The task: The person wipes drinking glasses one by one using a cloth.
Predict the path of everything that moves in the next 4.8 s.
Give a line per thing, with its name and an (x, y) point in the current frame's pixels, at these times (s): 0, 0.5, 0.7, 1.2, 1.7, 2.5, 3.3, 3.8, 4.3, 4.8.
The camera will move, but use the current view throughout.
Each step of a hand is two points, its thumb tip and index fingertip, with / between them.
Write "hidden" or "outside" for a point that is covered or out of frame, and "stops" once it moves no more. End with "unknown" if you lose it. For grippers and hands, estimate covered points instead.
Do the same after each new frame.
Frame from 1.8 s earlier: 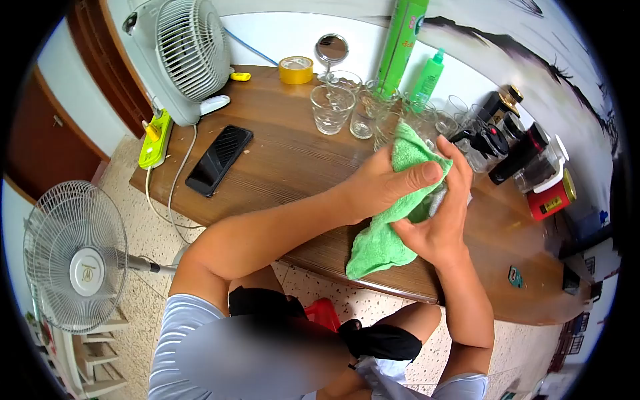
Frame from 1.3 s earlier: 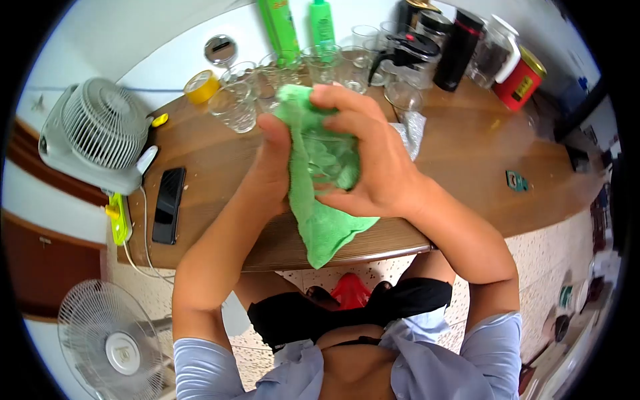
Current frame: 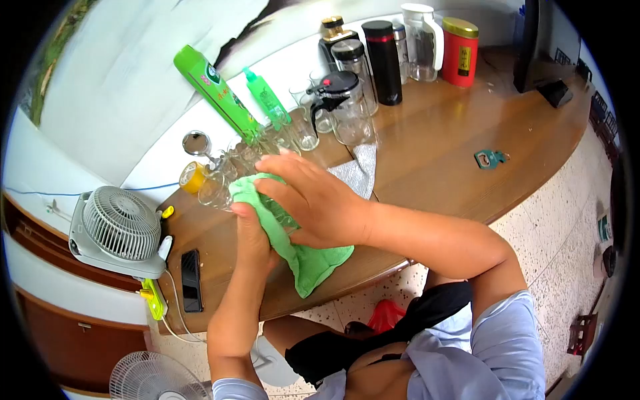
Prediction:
green cloth: (295, 245) (286, 243) (283, 239) (287, 235) (284, 257) (282, 254) (291, 238) (286, 239) (278, 235) (278, 236)
clear dimpled drinking glass: (280, 208) (277, 214) (275, 211) (276, 200) (270, 226) (266, 212) (272, 199) (269, 203) (266, 205) (264, 206)
left hand: (226, 208)/(270, 169) (210, 202)/(269, 170) (218, 198)/(269, 172) (286, 209)/(270, 175) (207, 222)/(274, 178) (211, 198)/(266, 171) (284, 211)/(275, 172) (262, 212)/(264, 169) (249, 212)/(259, 170) (237, 210)/(263, 172)
right hand: (293, 226)/(262, 186) (288, 237)/(272, 197) (288, 235)/(273, 201) (293, 222)/(276, 183) (293, 251)/(275, 221) (278, 236)/(256, 177) (297, 229)/(260, 177) (288, 225)/(249, 164) (286, 231)/(251, 158) (286, 230)/(253, 157)

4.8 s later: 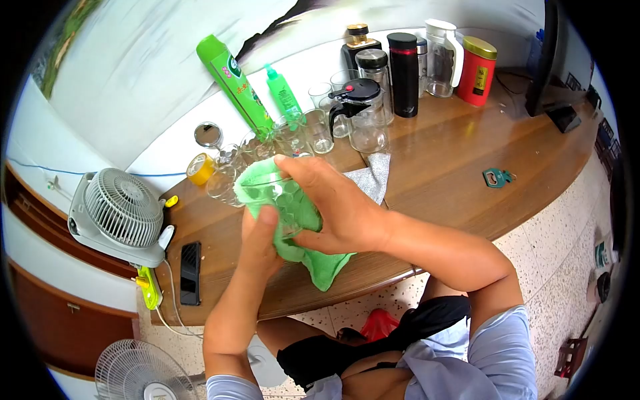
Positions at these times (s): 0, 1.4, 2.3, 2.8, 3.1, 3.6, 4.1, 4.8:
green cloth: (292, 235) (283, 209) (291, 226) (291, 226) (279, 209) (292, 237) (286, 237) (291, 240)
left hand: (255, 204)/(280, 170) (307, 204)/(279, 169) (271, 221)/(285, 170) (273, 211)/(286, 170) (301, 210)/(286, 171) (283, 212)/(288, 170) (280, 219)/(287, 170) (288, 222)/(283, 168)
right hand: (300, 230)/(279, 153) (304, 233)/(271, 170) (295, 241)/(270, 166) (293, 234)/(270, 160) (301, 231)/(266, 169) (298, 232)/(264, 163) (290, 238)/(264, 163) (294, 226)/(261, 167)

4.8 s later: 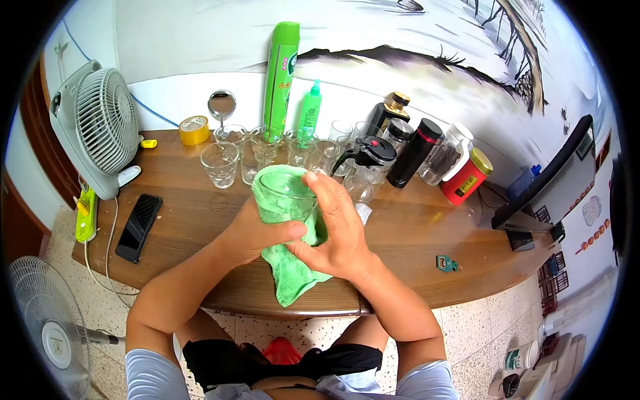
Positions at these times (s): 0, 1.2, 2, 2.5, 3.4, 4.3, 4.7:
left hand: (301, 228)/(306, 180) (292, 217)/(307, 182) (305, 224)/(296, 173) (295, 221)/(304, 181) (303, 218)/(296, 177) stops

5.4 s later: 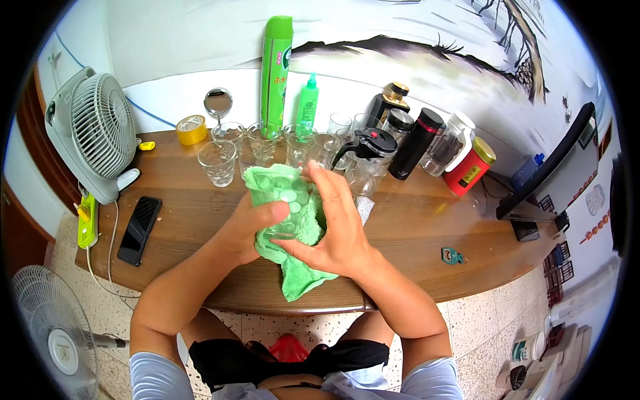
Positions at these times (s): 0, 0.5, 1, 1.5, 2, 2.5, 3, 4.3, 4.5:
green cloth: (290, 232) (288, 233) (285, 233) (285, 236) (282, 234) (290, 270) (298, 260) (293, 251) (301, 243)
clear dimpled drinking glass: (283, 207) (282, 208) (294, 208) (295, 206) (310, 208) (324, 233) (311, 217) (304, 192) (305, 188)
left hand: (289, 209)/(306, 179) (277, 197)/(305, 178) (297, 207)/(300, 177) (303, 214)/(294, 175) (293, 203)/(297, 187) (298, 257)/(313, 240) (299, 261)/(310, 233) (288, 216)/(296, 197) (300, 222)/(304, 207)
right hand: (280, 238)/(312, 159) (280, 238)/(308, 163) (291, 235)/(297, 170) (302, 230)/(291, 174) (317, 245)/(311, 164) (330, 267)/(299, 195) (341, 255)/(305, 171) (306, 226)/(301, 186) (322, 200)/(311, 183)

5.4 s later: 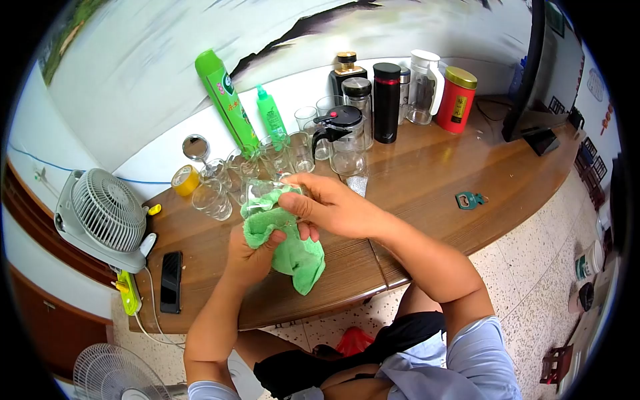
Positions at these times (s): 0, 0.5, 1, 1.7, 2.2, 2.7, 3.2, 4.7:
green cloth: (285, 242) (292, 243) (303, 250) (292, 243) (260, 228) (295, 230) (279, 244) (267, 263)
clear dimpled drinking glass: (272, 200) (267, 203) (272, 203) (278, 200) (300, 171) (294, 186) (282, 210) (264, 228)
left hand: (282, 233)/(284, 212) (294, 241)/(291, 212) (291, 239)/(290, 211) (295, 243)/(300, 222) (205, 206)/(247, 175) (264, 221)/(284, 201) (252, 231)/(261, 182) (230, 206)/(285, 199)
right hand: (281, 204)/(274, 189) (298, 221)/(270, 192) (289, 223)/(279, 192) (292, 231)/(276, 180) (298, 202)/(298, 128) (281, 208)/(312, 181) (268, 252)/(297, 222) (269, 255)/(269, 251)

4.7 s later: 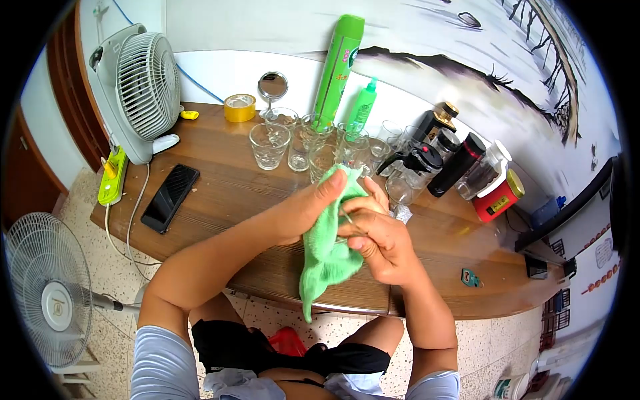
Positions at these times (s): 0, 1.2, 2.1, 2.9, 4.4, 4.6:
green cloth: (327, 243) (332, 246) (330, 256) (336, 257) stops
clear dimpled drinking glass: (350, 210) (357, 207) (362, 204) (364, 207) (363, 207) (356, 216)
left hand: (337, 171)/(371, 194) (352, 232)/(368, 194) (361, 249)/(361, 169) (363, 249)/(364, 172) (360, 248)/(359, 160) (357, 233)/(358, 158)
right hand: (347, 239)/(342, 233) (353, 229)/(347, 210) (365, 224)/(363, 216) (363, 231)/(365, 224) (361, 224)/(360, 221) (343, 225)/(350, 225)

